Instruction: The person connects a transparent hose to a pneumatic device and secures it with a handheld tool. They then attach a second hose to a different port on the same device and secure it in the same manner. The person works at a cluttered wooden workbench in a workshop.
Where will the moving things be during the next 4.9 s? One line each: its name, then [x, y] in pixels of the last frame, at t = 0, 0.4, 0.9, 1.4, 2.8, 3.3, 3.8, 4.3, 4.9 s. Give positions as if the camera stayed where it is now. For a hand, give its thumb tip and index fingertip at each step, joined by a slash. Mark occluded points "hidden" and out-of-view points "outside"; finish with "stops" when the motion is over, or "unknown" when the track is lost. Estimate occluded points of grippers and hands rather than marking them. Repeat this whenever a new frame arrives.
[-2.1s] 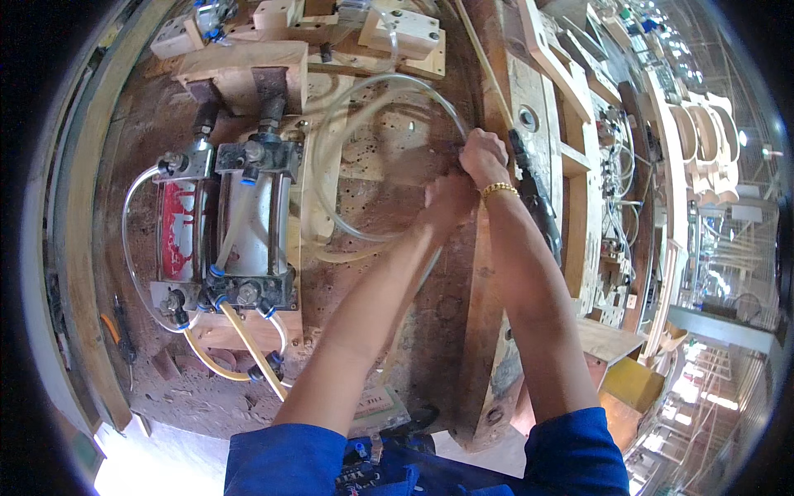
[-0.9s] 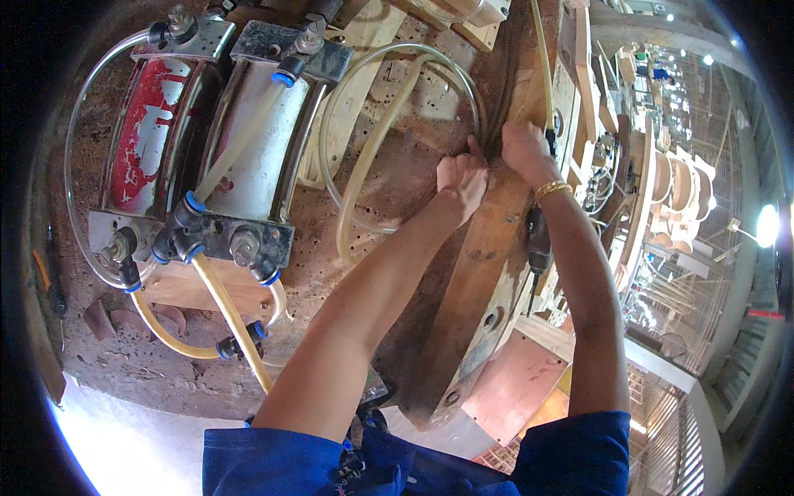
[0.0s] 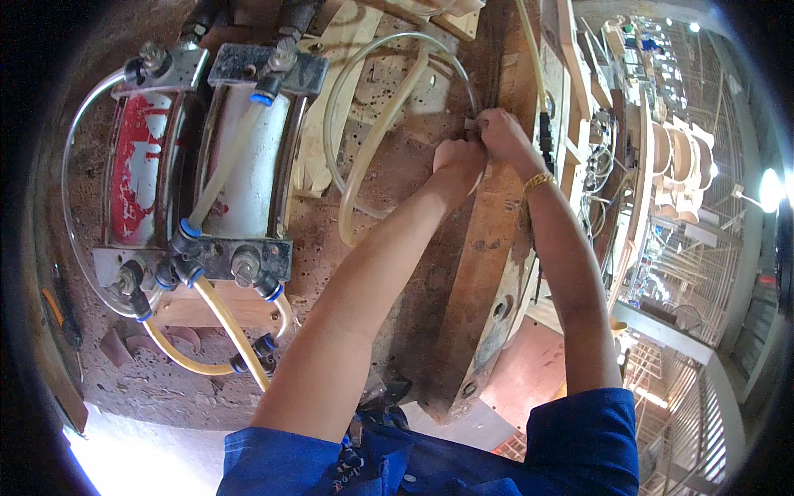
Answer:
dark grey pneumatic screwdriver: [546, 146] [546, 146] [546, 146] [546, 146] [546, 146] [537, 181] [620, 101] [594, 89] [584, 88]
coiled bundle of translucent air hoses: [397, 130] [382, 133] [372, 134] [369, 129] [378, 127] [363, 128] [369, 126] [363, 126] [363, 125]
left hand: [470, 163]/[470, 163] [468, 165]/[458, 166] [458, 102]/[469, 82] [462, 108]/[465, 103] [464, 115]/[467, 113] [451, 117]/[464, 115] stops
right hand: [482, 129]/[481, 129] [480, 150]/[471, 144] [470, 145]/[466, 136] [468, 136]/[463, 133] [482, 139]/[475, 133] [522, 186]/[539, 193] [639, 101]/[618, 91] [597, 85]/[587, 79] [554, 80]/[566, 61]

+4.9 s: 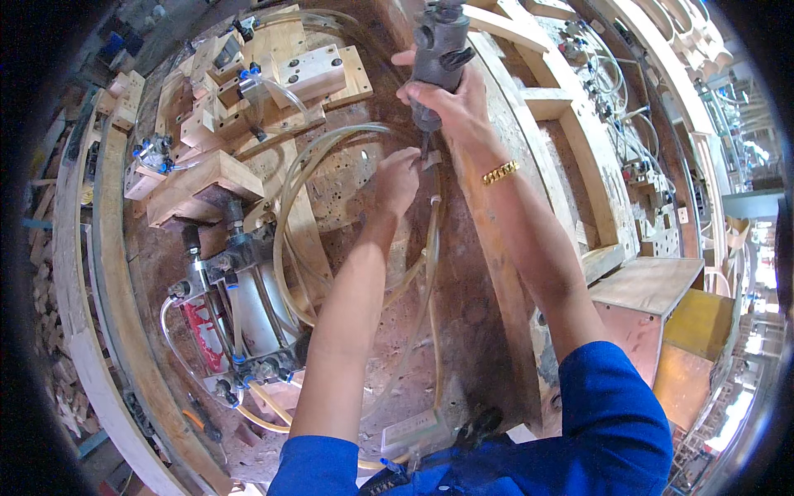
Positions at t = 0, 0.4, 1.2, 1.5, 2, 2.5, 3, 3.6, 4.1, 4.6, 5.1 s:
dark grey pneumatic screwdriver: [438, 60] [431, 69] [444, 73] [439, 79] [443, 79] [443, 79] [446, 82] [441, 78] [448, 22] [511, 172] [523, 188]
coiled bundle of translucent air hoses: [350, 221] [350, 222] [359, 224] [360, 227] [360, 227] [359, 225] [359, 226] [358, 226] [361, 217] [369, 227] [374, 234]
left hand: [414, 162]/[418, 149] [408, 160]/[417, 146] [423, 143]/[429, 128] [426, 145]/[423, 126] [425, 144]/[420, 128] [422, 145]/[421, 129] [422, 146]/[421, 130] [410, 145]/[414, 131] [319, 189]/[300, 168] [319, 218]/[298, 199] [317, 233]/[304, 202]
right hand: [408, 86]/[406, 56] [402, 95]/[406, 63] [405, 93]/[418, 69] [398, 103]/[413, 75] [410, 103]/[416, 80] [405, 108]/[416, 86] [413, 104]/[420, 83] [405, 103]/[415, 79] [441, 55]/[450, 31] [517, 200]/[530, 158] [442, 347]/[389, 305]

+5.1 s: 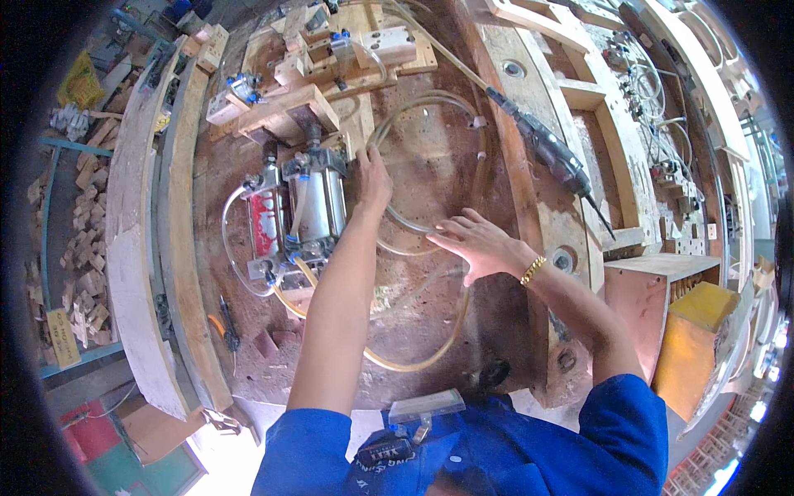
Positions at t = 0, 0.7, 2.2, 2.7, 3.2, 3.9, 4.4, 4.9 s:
coiled bundle of translucent air hoses: [424, 176] [423, 185] [424, 193] [422, 185] [425, 183] [424, 176] stops
left hand: [376, 171]/[369, 144] [424, 292]/[409, 237] [445, 309]/[442, 288] [414, 285]/[411, 267] [417, 274]/[421, 245] [405, 255]/[404, 235] [405, 248]/[404, 237] [417, 270]/[410, 252]
right hand: [466, 285]/[427, 233] [443, 257]/[447, 233] [427, 251]/[418, 230] [428, 256]/[418, 227] [417, 250]/[421, 241] [423, 254]/[418, 233] [418, 251]/[419, 241] [421, 243]/[420, 232]

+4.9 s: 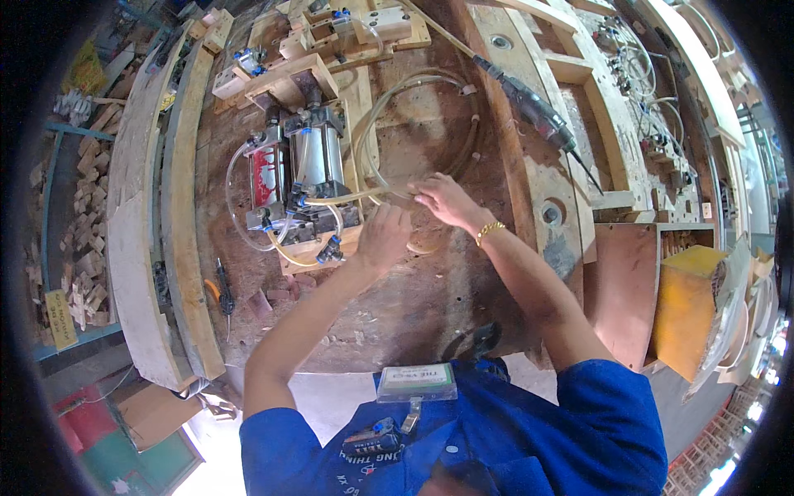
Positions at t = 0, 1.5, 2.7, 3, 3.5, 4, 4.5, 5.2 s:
left hand: [410, 226]/[403, 208] [359, 293]/[363, 282] [318, 213]/[302, 185] [317, 209]/[278, 187] [330, 215]/[301, 184] [415, 231]/[407, 187] [417, 214]/[412, 197] [416, 220]/[389, 174]
right hand: [414, 201]/[413, 192] [428, 215]/[417, 196] [426, 211]/[415, 192] stops

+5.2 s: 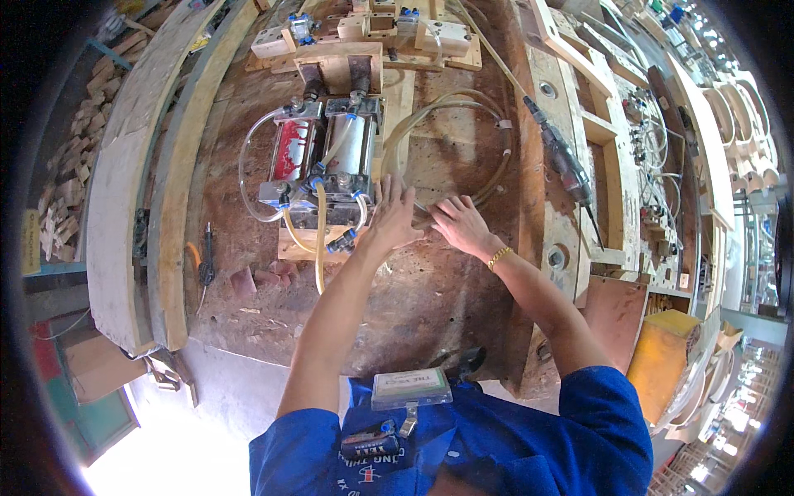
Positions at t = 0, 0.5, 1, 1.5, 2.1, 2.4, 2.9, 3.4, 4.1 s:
coiled bundle of translucent air hoses: [447, 151] [443, 155] [462, 126] [459, 130] [445, 148] [446, 149] [448, 150] [447, 150] [445, 158]
small grey-brown strap strip: hidden hidden [270, 284] [260, 286] [426, 228] stops
left hand: [424, 234]/[409, 183] [432, 222]/[433, 204] [444, 209]/[447, 196] [438, 213]/[440, 200] [421, 223]/[423, 215] [411, 227]/[413, 216] [412, 227]/[419, 207] [415, 227]/[418, 210] [425, 228]/[423, 211]
right hand: [433, 226]/[430, 209] [442, 222]/[436, 209] [324, 214]/[316, 206] [267, 284]/[269, 280] [432, 219]/[430, 211] [423, 219]/[425, 207] [427, 232]/[427, 217] [430, 225]/[437, 221] [432, 226]/[435, 223]

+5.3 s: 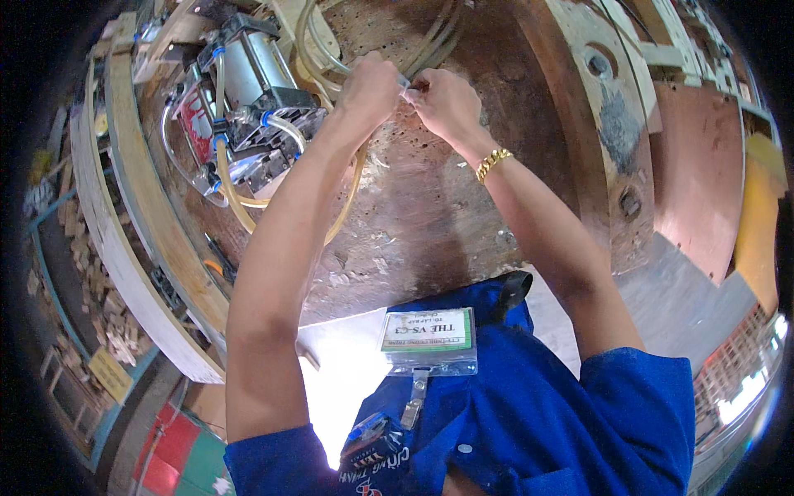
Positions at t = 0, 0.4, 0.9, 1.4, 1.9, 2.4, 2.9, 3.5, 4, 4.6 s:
coiled bundle of translucent air hoses: [382, 35] [382, 43] [430, 56] [380, 19] [379, 15] [380, 17] [377, 12] [375, 6] stops
left hand: [395, 87]/[383, 82] [403, 82]/[389, 76] [399, 76]/[398, 75] [401, 83]/[386, 77] [400, 82]/[388, 77] [393, 81]/[395, 75] [396, 88]/[392, 78] [397, 87]/[393, 69] [401, 92]/[403, 65] [405, 94]/[407, 73]
right hand: [408, 94]/[420, 92] [428, 107]/[437, 108] [344, 268]/[341, 256] [411, 191]/[413, 184] [420, 91]/[419, 84] [420, 89]/[420, 84] [419, 90]/[415, 85] [413, 91]/[416, 86] [417, 95]/[418, 91] [424, 99]/[415, 89]

